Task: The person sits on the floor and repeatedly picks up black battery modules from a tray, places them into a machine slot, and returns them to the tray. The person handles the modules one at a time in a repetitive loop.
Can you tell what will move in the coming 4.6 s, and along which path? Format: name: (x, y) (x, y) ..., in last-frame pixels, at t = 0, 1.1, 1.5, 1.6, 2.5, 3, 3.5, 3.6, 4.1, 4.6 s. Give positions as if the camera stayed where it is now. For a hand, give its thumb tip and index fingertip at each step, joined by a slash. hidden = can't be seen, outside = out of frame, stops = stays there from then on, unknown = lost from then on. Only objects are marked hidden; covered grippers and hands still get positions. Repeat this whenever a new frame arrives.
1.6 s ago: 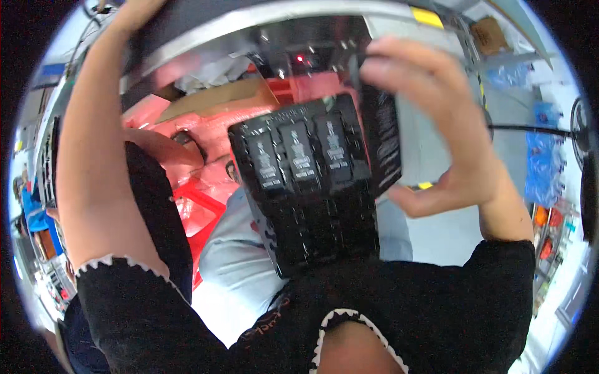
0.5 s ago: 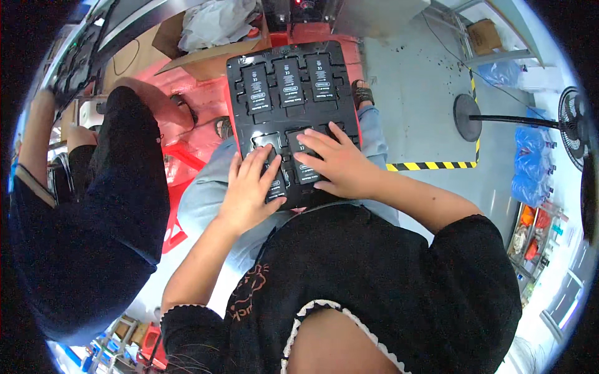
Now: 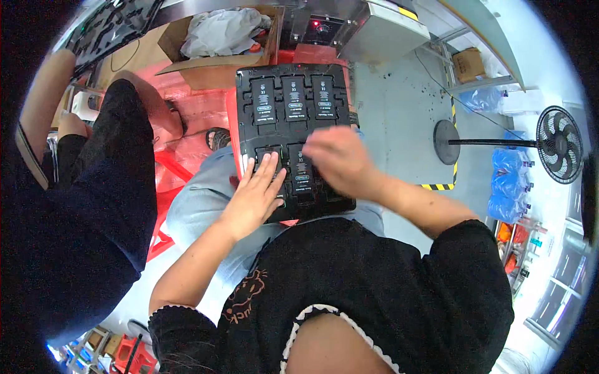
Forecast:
black plastic tray: (110, 28) (110, 28) (229, 12) (239, 26) (297, 137) (299, 144) (295, 137) stops
black battery module: hidden hidden hidden hidden hidden hidden hidden outside outside (293, 112)
left hand: (277, 203)/(282, 169) (198, 24)/(222, 31) (179, 31)/(191, 30) (168, 50)/(183, 47) (246, 145)/(244, 135) (250, 159)/(248, 146) outside outside outside outside
right hand: (321, 158)/(309, 147) outside (328, 160)/(320, 141) (329, 168)/(321, 147) (338, 135)/(338, 126) (347, 143)/(344, 138) outside outside outside (294, 101)/(293, 89)

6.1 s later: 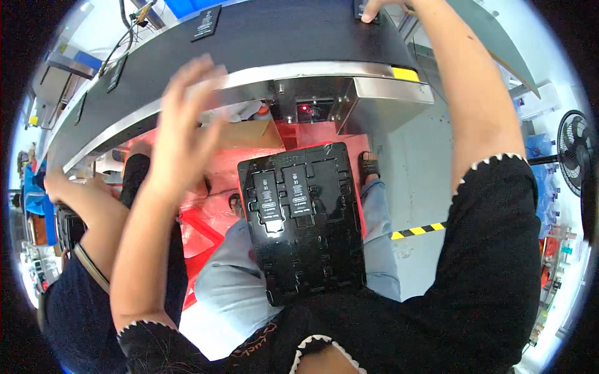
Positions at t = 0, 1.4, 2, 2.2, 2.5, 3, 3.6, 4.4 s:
black battery module: (365, 9) (322, 183) stops
black battery module: (206, 22) (279, 269) stops
black battery module: (116, 73) hidden hidden (316, 7) (347, 14) (351, 215) (343, 255) (342, 251)
black battery module: (80, 108) (80, 108) (80, 108) (80, 108) (80, 108) (202, 207) (309, 264) (312, 269)
left hand: (223, 115)/(222, 71) (287, 287)/(286, 245) (291, 280)/(283, 248) (255, 208)/(255, 169) (213, 41)/outside (266, 19)/outside (320, 277)/(315, 243) (328, 268)/(320, 245)
right hand: (365, 10)/outside (323, 204)/(317, 177) (316, 52)/(311, 1) (315, 6)/outside (349, 4)/outside (363, 198)/(353, 184) (346, 274)/(339, 256) (350, 267)/(343, 254)

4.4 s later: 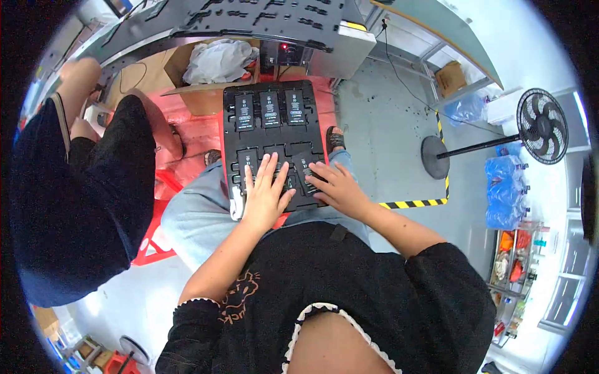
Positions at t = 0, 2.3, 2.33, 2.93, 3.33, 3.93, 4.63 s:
black battery module: hidden outside outside (355, 24) (266, 112) (273, 112) (270, 103)
black battery module: hidden outside outside outside (282, 4) (245, 111) hidden
black battery module: hidden outside outside outside outside outside (361, 2)
left hand: (293, 193)/(287, 164) (250, 22)/outside (260, 4)/outside (297, 4)/outside (287, 26)/outside (250, 137)/(252, 99) (270, 128)/(270, 98)
right hand: (314, 197)/(308, 179) outside outside (366, 13)/(360, 18) (275, 107)/(280, 100) (277, 109)/(272, 94) (348, 0)/(363, 1)

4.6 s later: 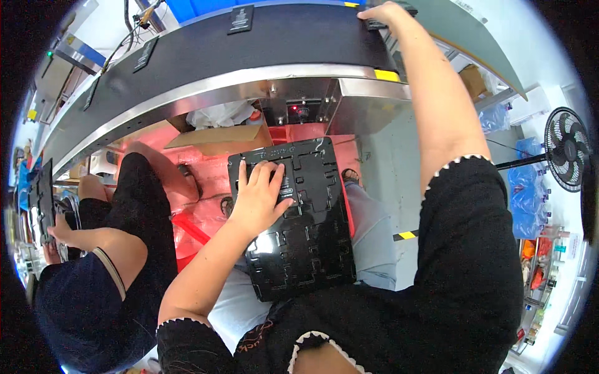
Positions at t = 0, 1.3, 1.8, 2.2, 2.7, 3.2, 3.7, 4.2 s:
black battery module: (375, 21) (312, 178) stops
black battery module: (241, 20) (270, 256) stops
black battery module: (145, 54) (145, 54) (145, 54) (353, 19) (423, 114) (323, 239) (323, 224) (323, 226)
black battery module: (91, 93) (91, 93) (91, 93) (91, 93) (269, 19) (296, 248) (297, 234) (294, 232)
left hand: (288, 203)/(284, 169) (283, 279)/(274, 242) (281, 274)/(274, 246) (260, 214)/(267, 187) (281, 30)/outside (296, 269)/(309, 222) (297, 252)/(300, 228) (257, 217)/(248, 192)
right hand: (359, 18)/(376, 17) (320, 196)/(320, 177) (344, 6)/(349, 7) (333, 15)/(349, 13) (429, 103)/(411, 100) (327, 242)/(340, 244) (326, 252)/(322, 236) (374, 126)/(374, 87)

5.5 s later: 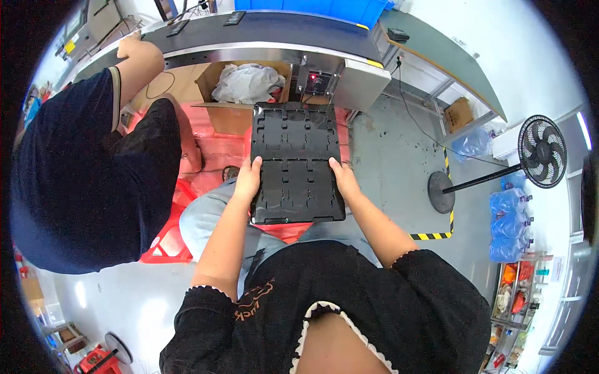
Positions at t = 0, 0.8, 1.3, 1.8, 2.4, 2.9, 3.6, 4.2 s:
black plastic tray: (296, 161) (293, 175) (292, 161) stops
black battery module: (234, 18) (234, 18) (326, 25) (320, 71) (290, 143) (293, 130) stops
black battery module: (178, 28) (178, 28) (178, 28) (213, 70) (267, 137) (268, 137) (269, 130) (269, 130)
black battery module: hidden (174, 23) (174, 23) (174, 23) (174, 23) (174, 23) (328, 40) (314, 138)
black battery module: hidden hidden (225, 12) (225, 12) (225, 12) (225, 12) (255, 16) (295, 47)
left hand: (258, 157)/(257, 153) (253, 180)/(246, 173) (256, 49)/(259, 29) (288, 29)/(290, 12) (267, 158)/(278, 113) (278, 157)/(279, 131) (248, 23)/outside (285, 68)/(297, 33)
right hand: (332, 158)/(329, 164) (339, 133)/(349, 139) (325, 31)/(324, 21) (323, 50)/(313, 42) (295, 158)/(291, 140) (297, 26)/(302, 7) (334, 28)/(329, 18) (312, 162)/(310, 138)

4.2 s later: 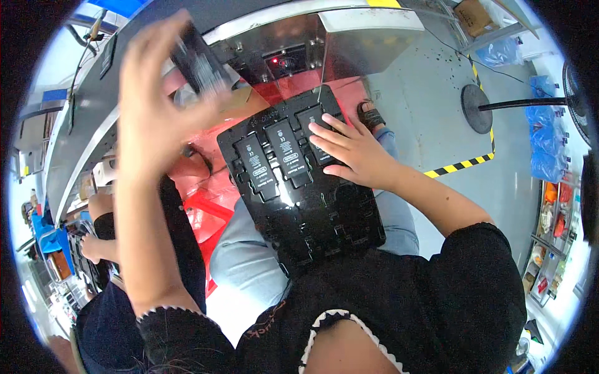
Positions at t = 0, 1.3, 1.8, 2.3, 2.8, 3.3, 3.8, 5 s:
black plastic tray: (86, 257) (86, 257) (86, 257) (86, 257) (86, 257) (86, 257) (86, 257) (298, 217)
black battery module: (199, 61) (281, 235) (286, 229) (286, 229) (286, 229) (286, 229) (286, 229) hidden
black battery module: (108, 56) outside (347, 36) (349, 206) (344, 197) (343, 196) (341, 190) hidden
black battery module: hidden (124, 41) (151, 43) (189, 49) (240, 64) (311, 202) (311, 187) hidden
left hand: (217, 87)/(195, 19) (297, 249)/(295, 229) (161, 27)/(147, 3) outside (268, 108)/(230, 21) (324, 232)/(312, 196) (324, 219)/(313, 202) (259, 193)/(257, 186)
right hand: (327, 169)/(313, 137) outside outside (342, 197)/(334, 191) (352, 226)/(347, 203) (363, 202)/(360, 193) (286, 117)/(263, 88) (312, 196)/(295, 173)

